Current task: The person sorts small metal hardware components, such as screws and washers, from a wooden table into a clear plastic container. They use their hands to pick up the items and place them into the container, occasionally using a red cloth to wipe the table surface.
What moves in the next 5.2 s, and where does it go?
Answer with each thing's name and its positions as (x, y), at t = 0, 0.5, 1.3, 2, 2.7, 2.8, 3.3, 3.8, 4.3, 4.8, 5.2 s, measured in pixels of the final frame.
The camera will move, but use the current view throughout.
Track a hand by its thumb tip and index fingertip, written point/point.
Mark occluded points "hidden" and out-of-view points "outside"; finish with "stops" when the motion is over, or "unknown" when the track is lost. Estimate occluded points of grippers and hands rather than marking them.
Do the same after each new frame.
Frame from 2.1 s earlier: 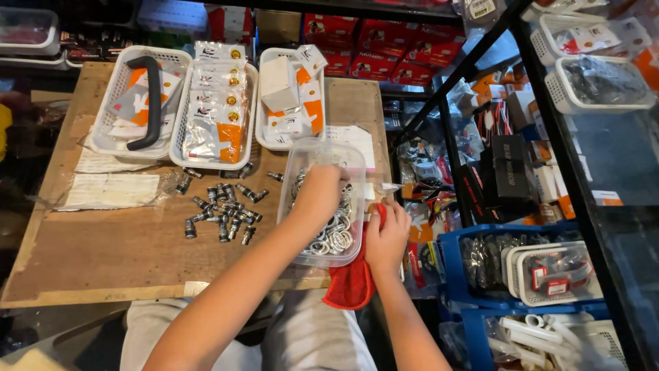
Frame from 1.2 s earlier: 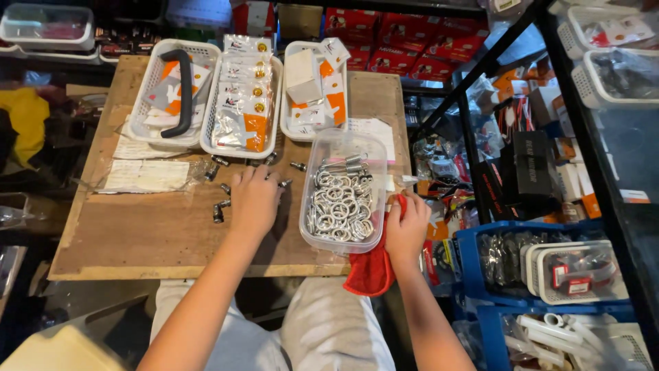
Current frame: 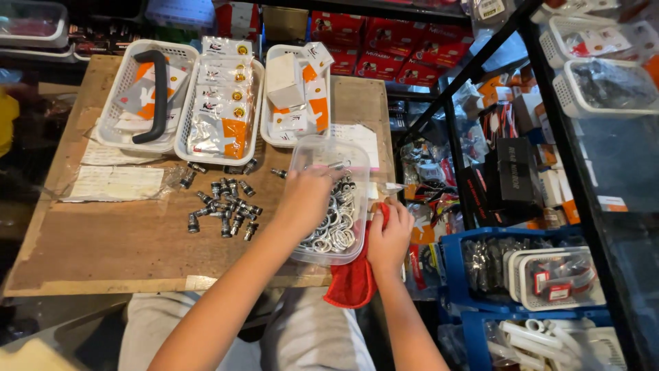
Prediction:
small black and silver metal fitting: (279, 173) (279, 173) (279, 173) (279, 173) (279, 173) (279, 173) (271, 167) (296, 161) (343, 167) hidden hidden
left hand: (330, 184)/(346, 176) (230, 193)/(229, 180) (248, 192)/(249, 186) (329, 185)/(334, 173) (302, 154)/(308, 146) (259, 160)/(268, 150) (279, 178)/(273, 172) (294, 164)/(295, 151) (353, 188)/(347, 184) (248, 180)/(252, 170) (257, 184)/(249, 178)

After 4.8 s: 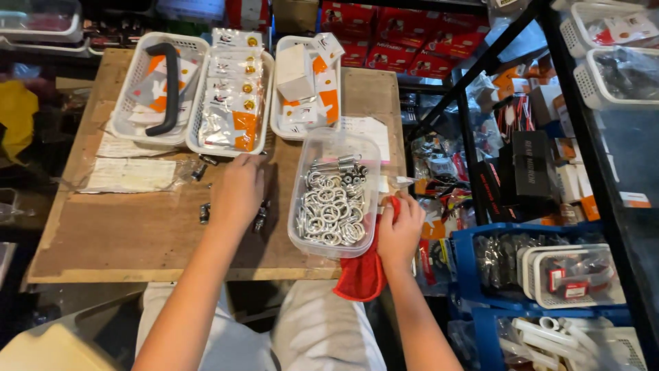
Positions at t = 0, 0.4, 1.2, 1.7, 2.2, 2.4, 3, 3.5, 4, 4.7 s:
small black and silver metal fitting: (264, 155) (264, 155) (282, 148) hidden hidden hidden hidden hidden hidden hidden
small black and silver metal fitting: hidden hidden hidden (252, 167) (252, 167) (252, 167) hidden hidden (308, 151) hidden
left hand: (261, 174)/(265, 164) (269, 178)/(261, 172) (290, 157)/(281, 143) (338, 187)/(334, 176) (341, 185)/(334, 181) (334, 183)/(331, 186) (263, 169)/(270, 168) (253, 171)/(255, 168) (313, 157)/(303, 149) (340, 178)/(337, 183)

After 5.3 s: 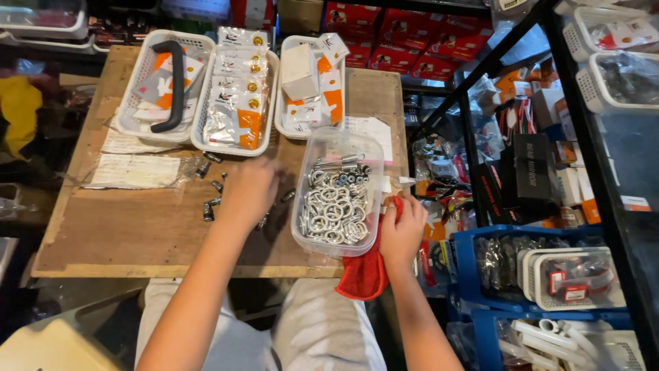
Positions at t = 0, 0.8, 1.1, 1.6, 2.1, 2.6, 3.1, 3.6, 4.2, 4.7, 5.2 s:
small black and silver metal fitting: (288, 195) (291, 195) (293, 195) (291, 194) (308, 162) hidden hidden hidden hidden hidden hidden
left hand: (274, 179)/(279, 173) (288, 200)/(295, 182) (295, 203)/(293, 190) (298, 201)/(292, 191) (313, 172)/(308, 166) (333, 189)/(331, 180) (320, 180)/(341, 171) (246, 187)/(244, 182) (277, 197)/(278, 192) (337, 176)/(336, 172) (338, 184)/(344, 162)

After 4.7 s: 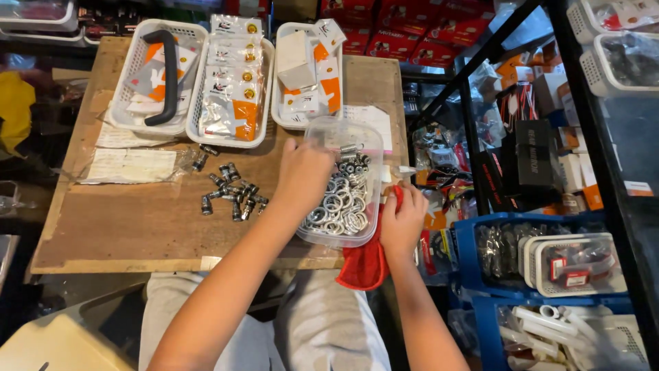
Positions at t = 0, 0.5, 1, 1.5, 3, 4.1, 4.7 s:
small black and silver metal fitting: (247, 209) (247, 209) (247, 209) (266, 216) hidden hidden hidden
small black and silver metal fitting: hidden hidden hidden hidden (262, 197) (266, 195) (299, 153)
left hand: (335, 167)/(334, 163) (336, 176)/(342, 153) (224, 201)/(226, 192) (276, 218)/(274, 208) (269, 163)/(273, 151) (266, 193)/(260, 188) (302, 152)/(301, 151)

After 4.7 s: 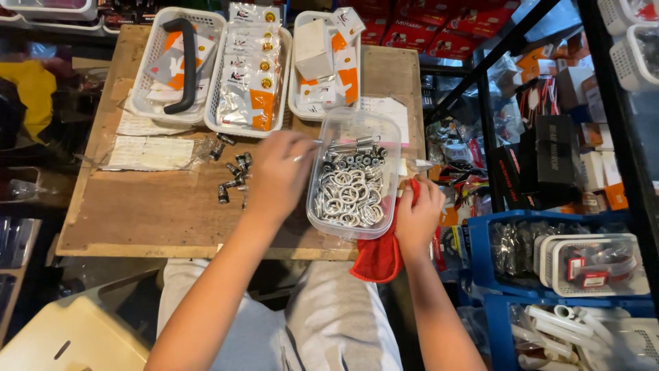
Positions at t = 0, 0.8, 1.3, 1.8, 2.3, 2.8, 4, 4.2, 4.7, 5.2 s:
small black and silver metal fitting: hidden hidden (259, 178) (283, 163) (349, 145) hidden hidden hidden hidden hidden
small black and silver metal fitting: (263, 160) (263, 160) (263, 160) (263, 160) (263, 160) (263, 160) (288, 139) (339, 141) (339, 154) hidden
left hand: (316, 144)/(315, 143) (261, 158)/(261, 146) (261, 195)/(266, 185) (288, 173)/(289, 155) (344, 152)/(345, 143) (344, 148)/(358, 142) (290, 147)/(291, 132) (337, 151)/(335, 137) (338, 161)/(337, 151) (289, 144)/(289, 130)

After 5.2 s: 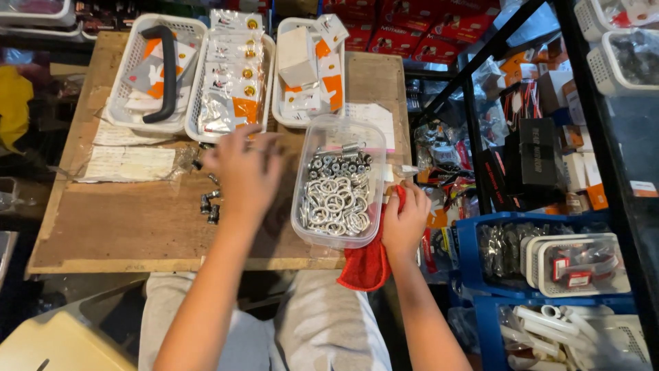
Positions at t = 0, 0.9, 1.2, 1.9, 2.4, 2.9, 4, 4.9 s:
small black and silver metal fitting: (244, 180) (251, 169) (284, 160) (348, 159) hidden hidden hidden hidden
bunch of black and silver metal fittings: hidden hidden hidden (230, 198) (230, 198) (230, 198) (264, 198) (286, 166)
left hand: (275, 152)/(275, 138) (251, 173)/(252, 163) (283, 168)/(274, 145) (341, 165)/(357, 151) (254, 169)/(259, 157) (236, 213)/(231, 196) (270, 206)/(269, 187) (310, 172)/(303, 155)

